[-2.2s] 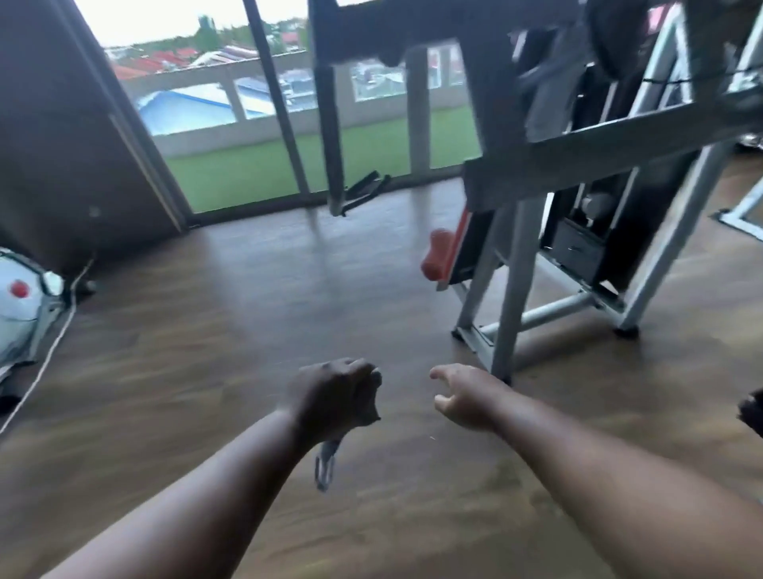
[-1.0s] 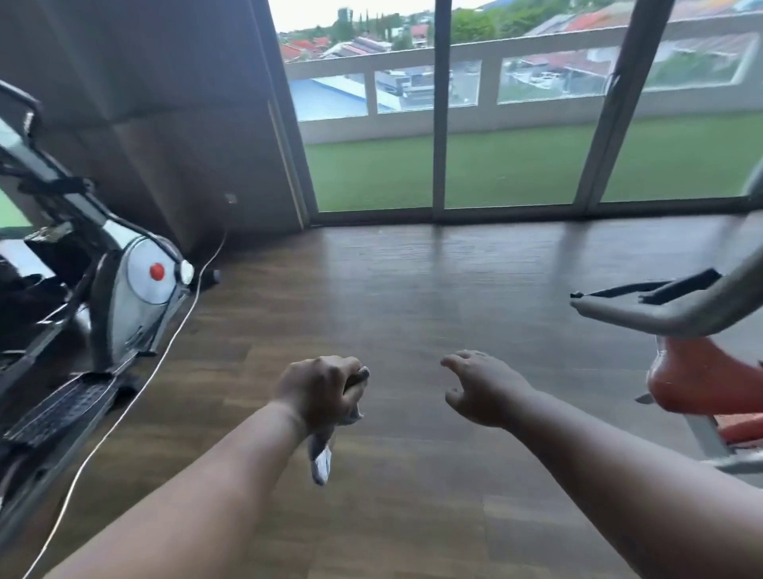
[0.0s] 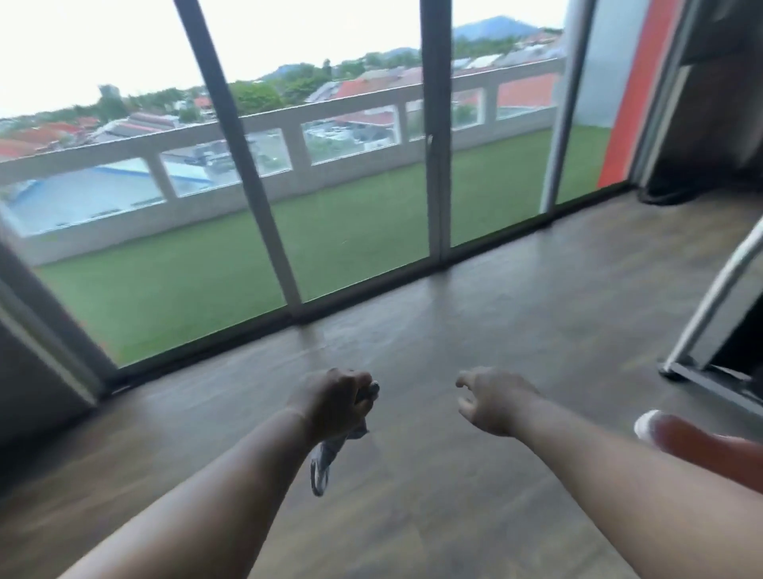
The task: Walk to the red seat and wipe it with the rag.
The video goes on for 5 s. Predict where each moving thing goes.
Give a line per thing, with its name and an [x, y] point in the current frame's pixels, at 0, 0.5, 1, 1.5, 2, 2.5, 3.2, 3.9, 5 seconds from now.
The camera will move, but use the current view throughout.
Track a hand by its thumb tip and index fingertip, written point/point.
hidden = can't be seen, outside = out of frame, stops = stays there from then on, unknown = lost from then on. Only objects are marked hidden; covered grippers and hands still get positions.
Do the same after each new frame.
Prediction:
grey cloth rag: [335, 442] [488, 309] [623, 284] [733, 361] [717, 434] [722, 468] [718, 468] [728, 478] [714, 458]
left hand: [373, 390]/[359, 389] [519, 279]/[504, 284] [664, 273]/[663, 275] [757, 357]/[757, 366] [740, 435]/[743, 436] [700, 419]/[703, 430] [700, 429]/[715, 437] [668, 423]/[719, 431] [656, 415]/[717, 429]
right hand: [460, 393]/[455, 377] [581, 305]/[580, 303] [714, 312]/[717, 316] outside [750, 480]/outside [700, 438]/[731, 460] [699, 448]/[727, 472] [706, 453]/[736, 474] [680, 445]/[702, 457]

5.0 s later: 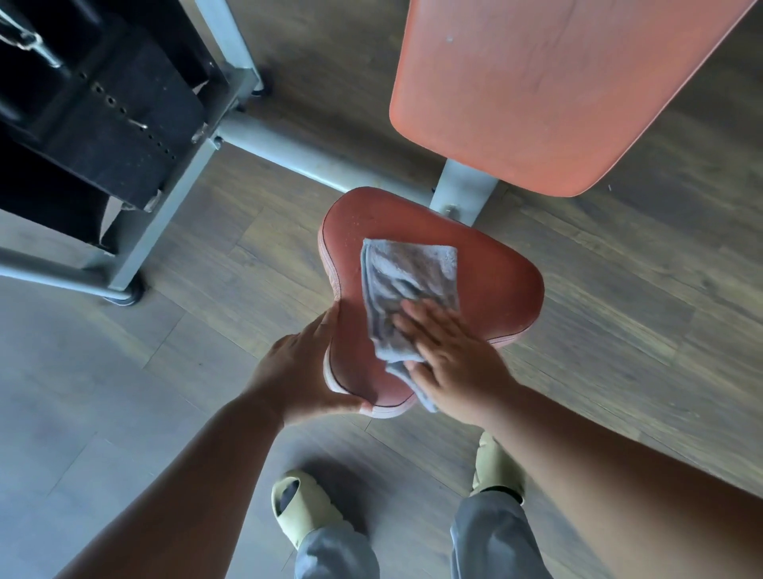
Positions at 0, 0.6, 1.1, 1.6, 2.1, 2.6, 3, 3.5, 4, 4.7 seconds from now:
grey cloth rag: [408, 304] [469, 309] [448, 315] [444, 300] [373, 328] [363, 329] [360, 248] [358, 253] [382, 301] [374, 319]
left hand: [374, 409]/[341, 295] [407, 336]/[343, 292] [395, 319]/[359, 279] [469, 325]/[450, 284] [406, 343]/[383, 313] [400, 357]/[380, 318] [382, 229]/[360, 197] [384, 233]/[374, 201] [409, 297]/[410, 268] [418, 314]/[410, 275]
right hand: [412, 358]/[404, 318] [462, 350]/[459, 321] [433, 327]/[423, 291] [491, 277]/[503, 245] [451, 274]/[467, 240] [448, 273]/[467, 240] [448, 275]/[467, 243] [453, 275]/[468, 240] [469, 280]/[478, 241] [463, 290]/[476, 243]

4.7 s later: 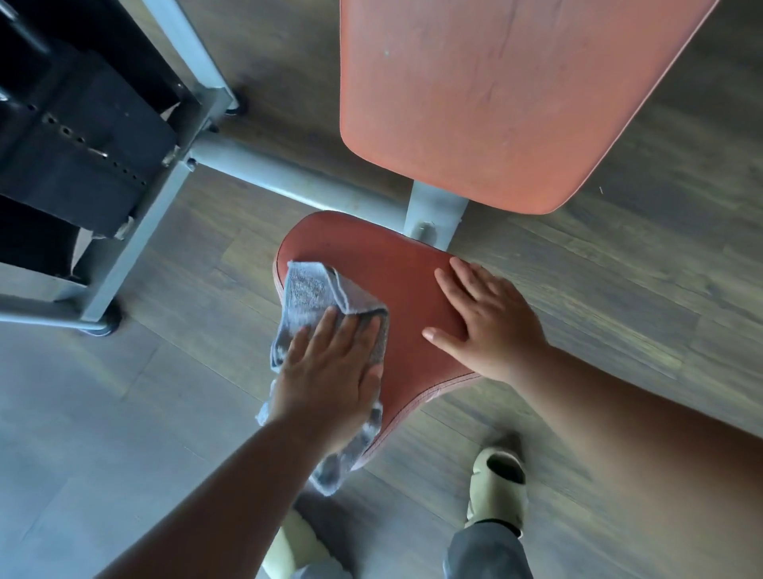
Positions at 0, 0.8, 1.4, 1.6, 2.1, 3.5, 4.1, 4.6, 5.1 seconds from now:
grey cloth rag: [329, 361] [322, 334] [384, 279] [347, 264] [322, 380] [387, 331] [379, 293] [332, 255] [447, 325]
left hand: [376, 354]/[369, 308] [361, 316]/[335, 279] [416, 262]/[421, 236] [370, 243]/[366, 216] [354, 391]/[349, 352] [306, 340]/[311, 310] [313, 392]/[293, 346] stops
right hand: [427, 323]/[444, 268] [439, 317]/[459, 269] [452, 314]/[459, 268] [453, 314]/[458, 266] [453, 316]/[458, 268] [363, 333]/[364, 294] [358, 300]/[358, 263] [314, 254]/[309, 223] [430, 317]/[445, 300]

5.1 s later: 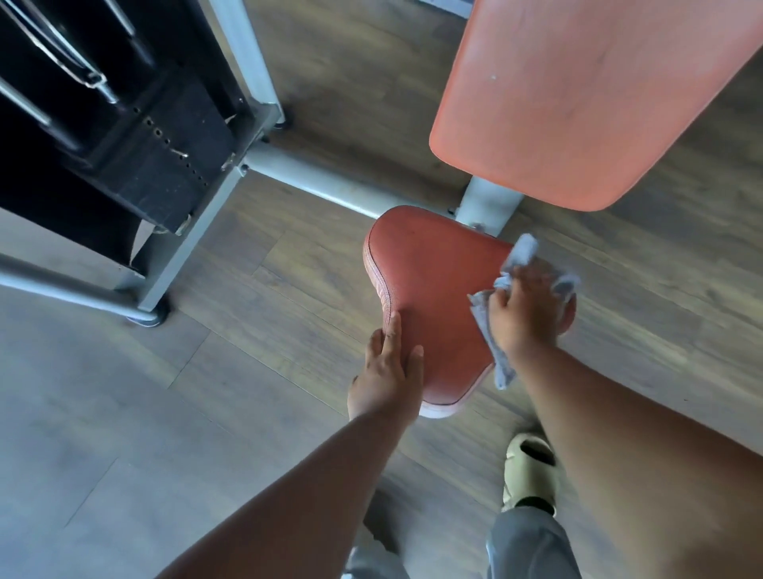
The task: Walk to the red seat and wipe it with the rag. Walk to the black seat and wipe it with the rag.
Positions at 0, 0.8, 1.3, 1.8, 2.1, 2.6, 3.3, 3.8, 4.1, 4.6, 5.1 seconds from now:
grey cloth rag: [517, 301] [514, 550] hidden hidden hidden hidden hidden hidden outside outside outside
left hand: [415, 347]/[393, 312] [371, 521]/[367, 473] unknown
right hand: [505, 293]/[513, 281] [501, 494]/[505, 516] unknown

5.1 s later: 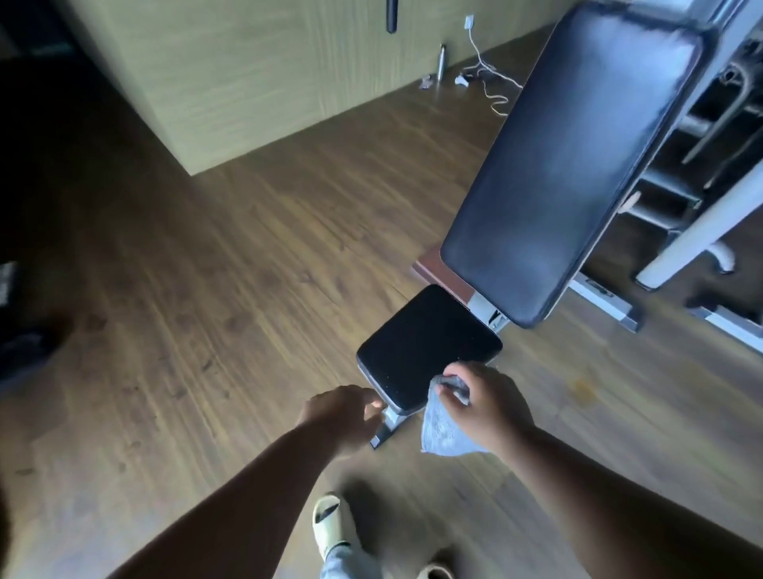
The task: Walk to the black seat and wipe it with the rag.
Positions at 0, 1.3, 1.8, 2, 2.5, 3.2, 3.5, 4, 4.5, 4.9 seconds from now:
grey cloth rag: [449, 419] [428, 365] [445, 357] [414, 376] [412, 367] [396, 364] [414, 347] [425, 346] [380, 349] [401, 341]
left hand: [383, 406]/[382, 396] [375, 344]/[371, 340] [369, 341]/[370, 336] [368, 343]/[369, 337] [365, 334]/[370, 335] [348, 328]/[363, 334] [370, 340]/[370, 338] [374, 348]/[370, 340] [365, 355]/[360, 342] [369, 352]/[362, 336]
right hand: [443, 384]/[446, 378] [429, 377]/[423, 361] [441, 370]/[441, 353] [415, 388]/[410, 370] [409, 376]/[403, 360] [401, 370]/[393, 357] [406, 356]/[405, 340] [416, 353]/[417, 337] [375, 362]/[366, 345] [397, 352]/[388, 335]

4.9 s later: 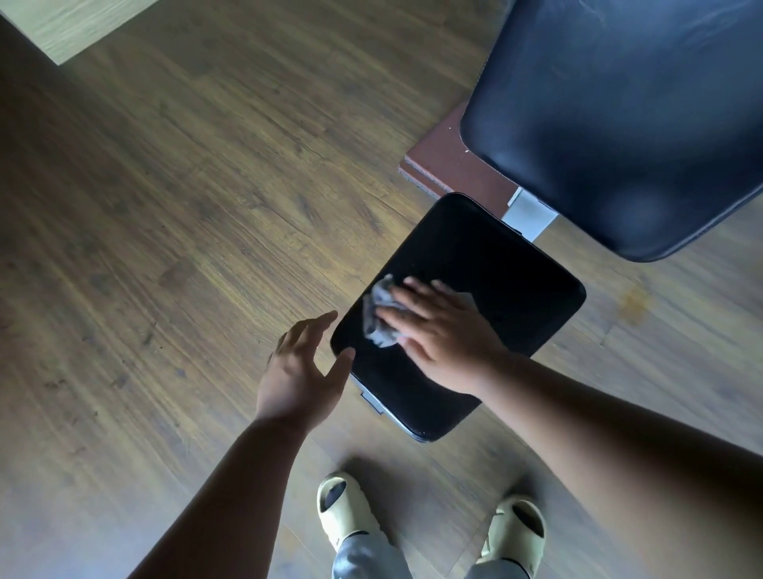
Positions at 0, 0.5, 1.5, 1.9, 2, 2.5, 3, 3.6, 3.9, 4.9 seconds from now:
grey cloth rag: [405, 313] [430, 338] [418, 302] [465, 304] [451, 274] [463, 284] [513, 290] [494, 312] [534, 280] [512, 257]
left hand: [348, 349]/[333, 313] [478, 373]/[447, 330] [458, 309]/[422, 250] [482, 334]/[480, 272] [471, 300]/[467, 240] [484, 306]/[487, 248] [444, 287]/[421, 239] [415, 313]/[387, 270] [415, 311]/[386, 270] [409, 313]/[379, 264]
right hand: [400, 334]/[380, 303] [513, 319]/[527, 280] [516, 314]/[543, 272] [528, 316]/[546, 278] [527, 316]/[546, 278] [532, 316]/[548, 274] [528, 293]/[530, 251] [465, 348]/[448, 305] [476, 292]/[474, 253] [466, 261]/[466, 222]

